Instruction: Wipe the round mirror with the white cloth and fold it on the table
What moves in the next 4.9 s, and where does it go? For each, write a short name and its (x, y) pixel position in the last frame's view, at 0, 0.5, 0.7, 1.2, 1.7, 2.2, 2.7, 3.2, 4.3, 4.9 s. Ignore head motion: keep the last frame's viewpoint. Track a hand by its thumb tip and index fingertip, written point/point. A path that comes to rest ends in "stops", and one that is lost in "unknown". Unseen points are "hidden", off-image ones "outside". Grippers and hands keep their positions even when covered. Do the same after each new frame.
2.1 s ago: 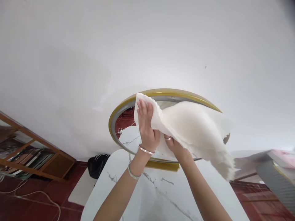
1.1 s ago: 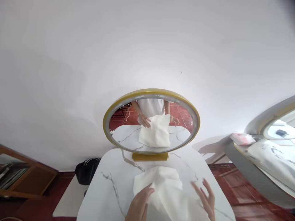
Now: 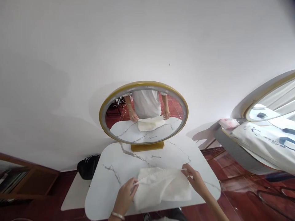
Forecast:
white cloth: (162, 187) (163, 189) (163, 189) (162, 189) (169, 172) (203, 165) (215, 194) (187, 169) (185, 164) (181, 156)
left hand: (137, 184)/(138, 187) (137, 190)/(135, 194) (138, 195)/(137, 198) (136, 198)/(134, 203) (139, 171)/(136, 173) (156, 170)/(158, 177) (168, 168)/(173, 171) (164, 153)/(164, 148) (170, 147)/(167, 143) (172, 143)/(170, 140)
right hand: (182, 171)/(182, 172) (184, 175)/(183, 176) (182, 179)/(180, 180) (180, 168)/(179, 170) (199, 154)/(198, 153) (258, 166)/(261, 159) (241, 165)/(239, 158) (194, 142)/(195, 140) (176, 147)/(175, 141) (177, 139)/(177, 135)

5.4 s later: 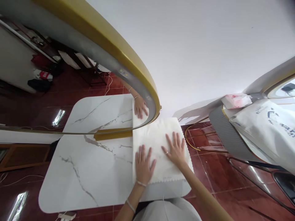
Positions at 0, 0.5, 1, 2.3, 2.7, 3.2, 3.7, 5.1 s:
white cloth: (160, 149) (162, 143) (162, 146) (152, 163) (144, 164) (113, 167) (121, 164) (96, 172)
left hand: (153, 159)/(151, 147) (159, 157)/(156, 144) (160, 163)/(157, 150) (143, 144)/(145, 136) (158, 145)/(159, 135) (131, 147)/(131, 136) (146, 145)/(143, 132) (118, 151)/(119, 139)
right hand: (163, 146)/(166, 134) (169, 143)/(170, 134) (167, 151)/(171, 139) (154, 171)/(156, 159) (148, 174)/(149, 158) (112, 194)/(115, 170) (119, 195)/(122, 171) unknown

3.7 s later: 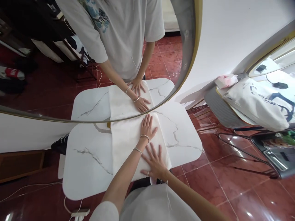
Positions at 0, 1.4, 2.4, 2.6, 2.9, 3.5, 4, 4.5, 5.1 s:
white cloth: (137, 147) (114, 159) (104, 155) (105, 146) (102, 153) (103, 143) (100, 167) (98, 142) (112, 166)
left hand: (157, 127)/(152, 116) (132, 137)/(131, 125) (101, 135)/(98, 127) (100, 128)/(98, 121) (96, 140)/(92, 131) (96, 130)/(92, 123) (95, 172)/(88, 159) (89, 147)/(85, 138) (108, 182)/(101, 170)

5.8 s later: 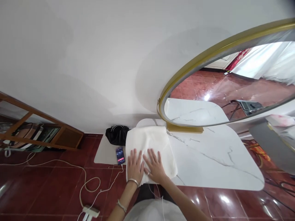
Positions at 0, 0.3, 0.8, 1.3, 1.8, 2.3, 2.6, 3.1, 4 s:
white cloth: (150, 152) (163, 154) (189, 161) (187, 160) (199, 168) (240, 85) (237, 84) (244, 86) (209, 97)
left hand: (141, 161)/(141, 151) (155, 162)/(156, 152) (171, 147)/(171, 142) (172, 135)/(173, 135) (226, 164)/(233, 168) (257, 16)/(249, 21) (258, 43)/(242, 32) outside/(285, 31) (181, 74)/(180, 68)
right hand: (145, 168)/(143, 156) (160, 170)/(158, 158) (183, 176)/(182, 163) (179, 175)/(177, 163) (196, 164)/(182, 156) outside/(289, 58) (262, 80)/(273, 65) (256, 74)/(293, 62) (193, 93)/(200, 82)

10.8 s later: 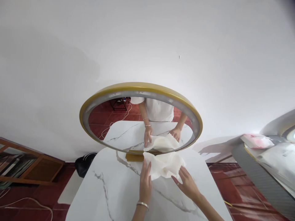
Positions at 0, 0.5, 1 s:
white cloth: (165, 165) (161, 177) (161, 195)
left hand: (148, 174)/(150, 162) (145, 195)/(148, 181) (144, 209)/(148, 201)
right hand: (172, 176)/(172, 168) (171, 169)/(170, 164) (178, 205)/(175, 198)

